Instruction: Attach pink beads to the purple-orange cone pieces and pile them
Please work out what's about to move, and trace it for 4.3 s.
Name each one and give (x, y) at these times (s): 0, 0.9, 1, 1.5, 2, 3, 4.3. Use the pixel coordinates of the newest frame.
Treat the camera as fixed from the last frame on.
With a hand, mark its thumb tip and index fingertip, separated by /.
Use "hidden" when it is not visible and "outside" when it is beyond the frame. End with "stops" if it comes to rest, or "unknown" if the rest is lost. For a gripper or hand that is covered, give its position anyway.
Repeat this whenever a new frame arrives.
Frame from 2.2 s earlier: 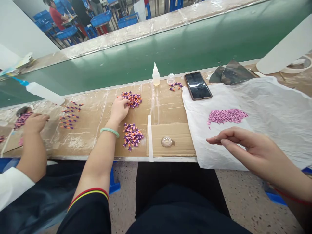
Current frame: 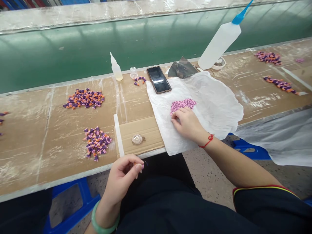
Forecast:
purple-orange cone piece: (145, 165) hidden hidden hidden (154, 156) (129, 156) (126, 162)
left hand: (141, 163)/(143, 167) (162, 148)/(165, 152) (162, 149)/(164, 154) (156, 152)/(156, 158) (154, 155)/(151, 161) (130, 154)/(130, 156) (125, 166)/(126, 162)
right hand: (173, 119)/(174, 122) (167, 142)/(171, 150) (167, 144)/(171, 152) (161, 147)/(163, 153) (157, 153)/(160, 158) (140, 135)/(145, 138) (133, 161)/(137, 163)

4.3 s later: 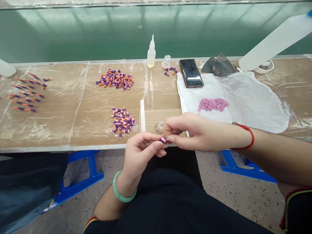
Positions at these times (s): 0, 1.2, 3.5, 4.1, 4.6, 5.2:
purple-orange cone piece: hidden hidden (127, 88) (137, 102) (149, 141) (174, 146)
left hand: (163, 142)/(162, 140) (173, 140)/(165, 139) (127, 92)/(126, 90) (146, 109)/(139, 104) (151, 140)/(147, 144) (174, 143)/(173, 150)
right hand: (169, 140)/(174, 143) (172, 142)/(183, 140) (225, 112)/(219, 115) (222, 114)/(217, 116) (202, 112)/(203, 115) (203, 115)/(203, 119)

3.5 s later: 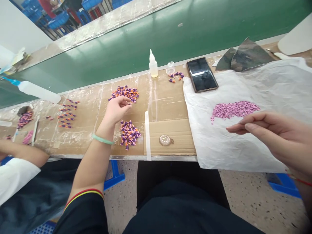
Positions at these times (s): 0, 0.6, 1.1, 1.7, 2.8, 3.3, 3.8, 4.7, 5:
purple-orange cone piece: (131, 103) (132, 122) (147, 158) (173, 165) hidden hidden hidden hidden (163, 151)
left hand: (130, 107)/(130, 105) (141, 127)/(135, 123) (148, 157)/(146, 161) (173, 162)/(172, 170) (189, 154)/(193, 163) (187, 154)/(194, 160) (197, 161)/(187, 168) (185, 159)/(183, 169) (171, 154)/(170, 157)
right hand: (241, 124)/(236, 126) (240, 124)/(234, 127) (215, 121)/(216, 125) (214, 126)/(215, 131) (202, 151)/(205, 162) (203, 156)/(197, 162) (198, 165)/(199, 164) (195, 160)/(196, 166) (188, 151)/(193, 158)

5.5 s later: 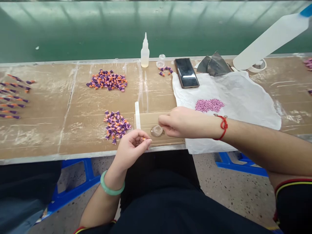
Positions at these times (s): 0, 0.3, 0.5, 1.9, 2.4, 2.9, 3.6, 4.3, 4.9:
purple-orange cone piece: (144, 139) (142, 139) (143, 138) (163, 146) (164, 146) (166, 146) (175, 144) (180, 134) (174, 133)
left hand: (152, 141)/(149, 142) (151, 141)/(148, 142) (151, 141)/(147, 141) (170, 151)/(158, 148) (170, 150)/(159, 147) (172, 149)/(161, 148) (180, 150)/(179, 144) (172, 135)/(184, 134) (175, 137)/(177, 131)
right hand: (165, 126)/(169, 130) (164, 126)/(168, 129) (164, 127)/(167, 129) (170, 145)/(176, 151) (172, 145)/(179, 153) (173, 144)/(180, 153) (193, 133)/(181, 138) (199, 122)/(190, 124) (200, 121)/(191, 123)

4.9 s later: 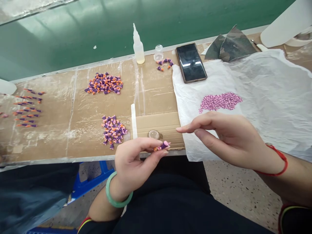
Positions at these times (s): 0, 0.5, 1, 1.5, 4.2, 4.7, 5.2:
purple-orange cone piece: (163, 146) (160, 149) (160, 153) (161, 155) hidden hidden hidden
left hand: (164, 150)/(165, 145) (166, 155)/(163, 151) (167, 160)/(161, 157) (166, 159)/(160, 161) (106, 105)/(109, 102) (100, 115)/(100, 116) (102, 125)/(98, 124)

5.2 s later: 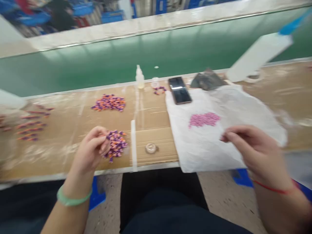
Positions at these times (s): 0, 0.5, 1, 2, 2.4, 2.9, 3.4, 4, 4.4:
purple-orange cone piece: (107, 137) (135, 158) (151, 178) (175, 165) (174, 169) (171, 170) (149, 158) (142, 160) (140, 159)
left hand: (110, 136)/(107, 135) (134, 157)/(131, 156) (149, 171)/(147, 178) (173, 159)/(178, 164) (172, 161)/(174, 171) (170, 163)/(170, 171) (152, 162)/(150, 160) (146, 162)/(145, 162) (145, 161)/(143, 160)
right hand: (229, 136)/(227, 139) (196, 131)/(194, 133) (192, 128)/(193, 132) (180, 154)/(181, 161) (179, 158)/(181, 167) (175, 162)/(179, 169) (166, 154)/(170, 157) (159, 146)/(160, 148) (158, 146)/(159, 147)

